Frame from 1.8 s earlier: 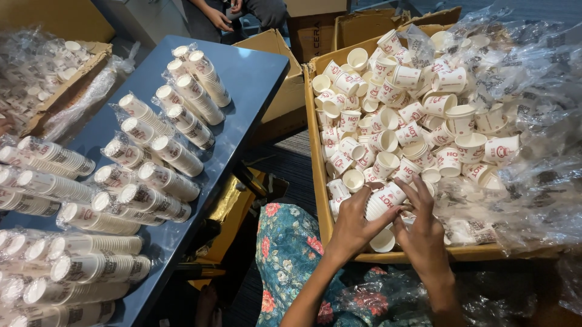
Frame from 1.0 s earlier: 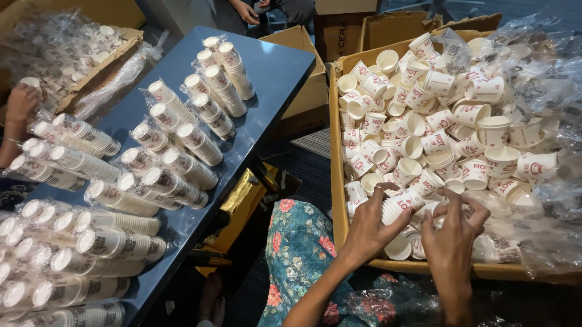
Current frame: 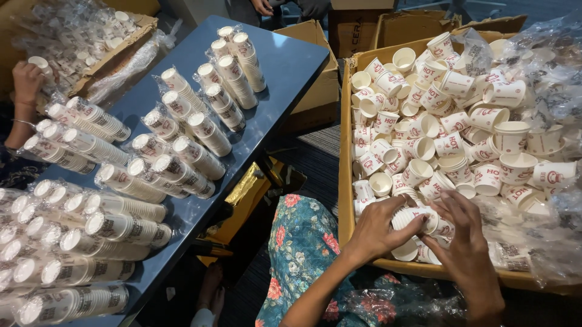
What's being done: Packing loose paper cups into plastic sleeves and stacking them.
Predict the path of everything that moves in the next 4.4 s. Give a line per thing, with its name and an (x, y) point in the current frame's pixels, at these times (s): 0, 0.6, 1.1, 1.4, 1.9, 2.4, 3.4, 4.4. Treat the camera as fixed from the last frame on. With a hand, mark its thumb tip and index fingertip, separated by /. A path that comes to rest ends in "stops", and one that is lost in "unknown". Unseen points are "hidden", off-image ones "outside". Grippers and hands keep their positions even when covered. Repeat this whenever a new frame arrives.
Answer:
tall stack of paper cups: (415, 220) (406, 204) (410, 211) (411, 211) (408, 210) (409, 210) (416, 212) (413, 213)
white paper cup with red print: hidden hidden hidden hidden (432, 236) (432, 237) (431, 207) hidden
left hand: (422, 221)/(411, 204) (417, 215)/(399, 202) (416, 215)/(404, 198) (416, 216)/(403, 199) (414, 214)/(403, 196) (413, 215)/(403, 197) (425, 225)/(410, 191) (421, 223)/(408, 200)
right hand: (420, 237)/(444, 195) (412, 242)/(430, 203) (409, 251)/(423, 233) (411, 248)/(428, 226) (415, 245)/(428, 223) (415, 244)/(422, 229) (456, 217)/(462, 203) (430, 233)/(438, 213)

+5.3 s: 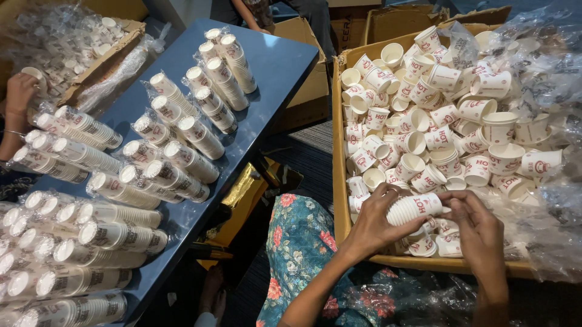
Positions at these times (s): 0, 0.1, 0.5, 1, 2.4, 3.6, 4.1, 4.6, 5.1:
tall stack of paper cups: (414, 209) (407, 202) (408, 203) (420, 213) (388, 188) (396, 190) (409, 200) (408, 195) (417, 203)
white paper cup with red print: hidden hidden (425, 228) (439, 208) hidden hidden hidden hidden hidden
white paper cup with red print: hidden hidden hidden hidden (433, 173) (406, 177) hidden hidden hidden
white paper cup with red print: hidden hidden hidden hidden hidden (408, 218) (418, 191) (419, 185) hidden
white paper cup with red print: hidden hidden hidden hidden hidden hidden hidden (434, 177) (428, 194)
left hand: (421, 224)/(407, 196) (418, 217)/(401, 195) (415, 216)/(401, 190) (426, 229)/(410, 196) (396, 192)/(383, 173) (409, 199)/(395, 177) (423, 214)/(406, 187) (419, 206)/(404, 182) (423, 211)/(407, 188)
right hand: (447, 204)/(438, 197) (431, 215)/(432, 197) (409, 239)/(419, 223) (454, 207)/(452, 190) (424, 188)/(438, 164) (404, 222)/(398, 214) (436, 184)/(425, 170) (427, 197)/(436, 183) (443, 197)/(448, 164)

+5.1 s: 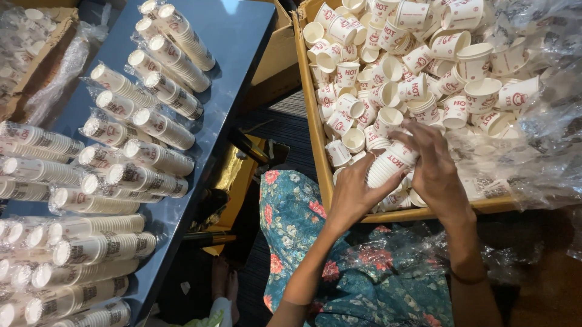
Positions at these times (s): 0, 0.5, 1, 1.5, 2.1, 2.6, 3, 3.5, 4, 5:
tall stack of paper cups: (391, 164) (379, 152) (379, 153) (390, 164) (386, 156) (384, 155) (381, 155) (393, 161) (382, 155) (397, 162)
white paper cup with red print: (401, 153) (388, 137) hidden hidden hidden hidden hidden hidden hidden hidden
white paper cup with red print: hidden hidden (422, 132) (403, 151) (398, 142) hidden hidden hidden hidden hidden
white paper cup with red print: hidden hidden hidden hidden hidden hidden (450, 128) (406, 145) (392, 138) hidden
white paper cup with red print: hidden hidden hidden hidden hidden hidden hidden hidden (403, 169) (414, 146)
left hand: (398, 172)/(380, 150) (388, 161)/(371, 136) (388, 162)/(372, 135) (400, 176)/(379, 142) (394, 169)/(377, 140) (393, 168)/(377, 141) (391, 166)/(374, 138) (397, 173)/(386, 136) (388, 164)/(374, 135) (396, 175)/(389, 142)
right hand: (418, 153)/(416, 118) (405, 177)/(401, 142) (408, 149)/(416, 125) (413, 140)/(409, 135) (408, 182)/(397, 170) (395, 173)/(401, 155) (447, 129)/(455, 113) (416, 141)/(403, 124) (397, 184)/(407, 168) (433, 144)/(448, 116)

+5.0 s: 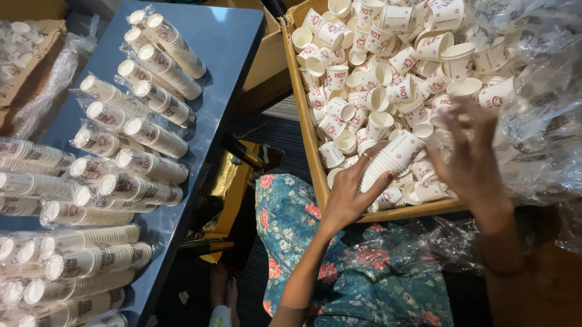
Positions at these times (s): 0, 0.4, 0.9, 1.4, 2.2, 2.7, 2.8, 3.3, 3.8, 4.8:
tall stack of paper cups: (390, 161) (385, 157) (387, 164) (366, 155) (380, 160) (381, 164) (379, 160) (451, 187) (544, 257) (411, 289)
clear printed plastic sleeve: hidden hidden hidden hidden hidden hidden hidden hidden (435, 246) (413, 193)
white paper cup with red print: (464, 92) (441, 102) (400, 148) (373, 120) hidden hidden hidden hidden hidden hidden
white paper cup with red print: hidden hidden hidden hidden (400, 110) (397, 137) (393, 129) hidden hidden hidden
left hand: (390, 174)/(381, 141) (388, 167)/(377, 141) (390, 171)/(381, 144) (353, 149)/(368, 144) (366, 156)/(373, 141) (370, 156)/(371, 130) (368, 158)/(371, 130) (404, 192)/(412, 165) (402, 267)/(414, 248) (386, 201)/(382, 192)
right hand: (425, 141)/(438, 112) (434, 120)/(445, 104) (417, 144)/(396, 127) (427, 131)/(429, 107) (404, 104)/(411, 92) (385, 161)/(427, 116) (390, 178)/(443, 116) (434, 210)/(459, 181) (564, 257)/(538, 216) (422, 263)/(417, 244)

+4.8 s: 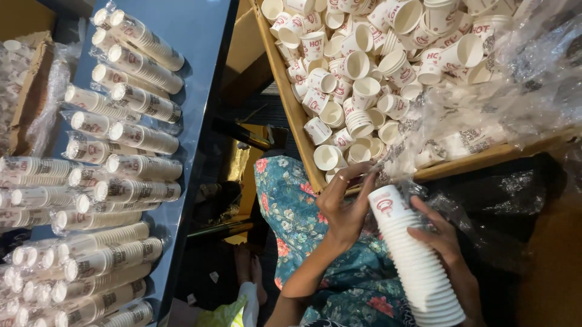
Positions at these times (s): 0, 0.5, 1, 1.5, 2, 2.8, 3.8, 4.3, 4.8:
tall stack of paper cups: (416, 257) (419, 241) (409, 221) (398, 176) (392, 147) (395, 161) (181, 168) (155, 106) (155, 112)
clear printed plastic sleeve: (400, 162) (408, 139) (399, 123) (385, 145) (394, 159) (395, 166) (181, 168) (155, 106) (155, 112)
left hand: (372, 173)/(367, 164) (372, 184)/(367, 177) (374, 194)/(370, 186) (387, 212)/(388, 205) (390, 228)/(392, 223) (383, 204)/(396, 184) (211, 160)/(179, 166) (186, 112)/(157, 120) (272, 141)/(262, 135)
right hand: (426, 230)/(421, 211) (422, 242)/(412, 218) (416, 238)/(437, 198) (413, 214)/(428, 203) (412, 181)/(422, 172) (417, 223)/(423, 214) unknown

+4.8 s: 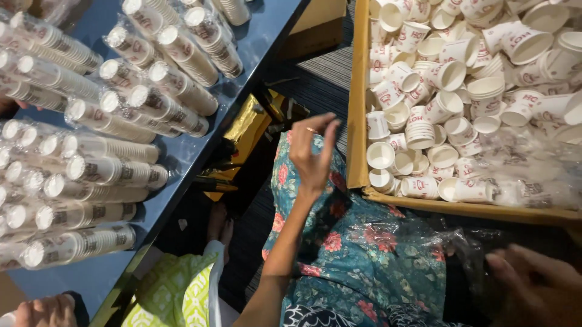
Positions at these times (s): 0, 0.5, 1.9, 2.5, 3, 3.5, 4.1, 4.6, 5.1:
short stack of paper cups: (419, 130) (419, 130) (429, 152) (428, 152) (428, 146) (430, 158) (438, 170) (429, 146) (429, 141)
white paper cup with red print: hidden hidden hidden (491, 126) (504, 155) (456, 158) hidden hidden hidden
white paper cup with red print: hidden hidden outside outside outside outside outside outside (526, 125)
left hand: (333, 127)/(327, 117) (395, 176)/(399, 145) (441, 165)/(429, 139) (442, 165)/(432, 138) (438, 157)/(429, 129) (448, 170)/(438, 139) (451, 184)/(442, 152) (439, 159)/(438, 133) (433, 153)/(435, 124)
right hand: (467, 279)/(480, 245) (448, 142)/(467, 113) (483, 133)/(503, 93) (476, 139)/(501, 137) (468, 153)/(493, 141) (438, 184)/(454, 123) (434, 191)/(450, 138) (518, 131)/outside (507, 135)/(530, 131)

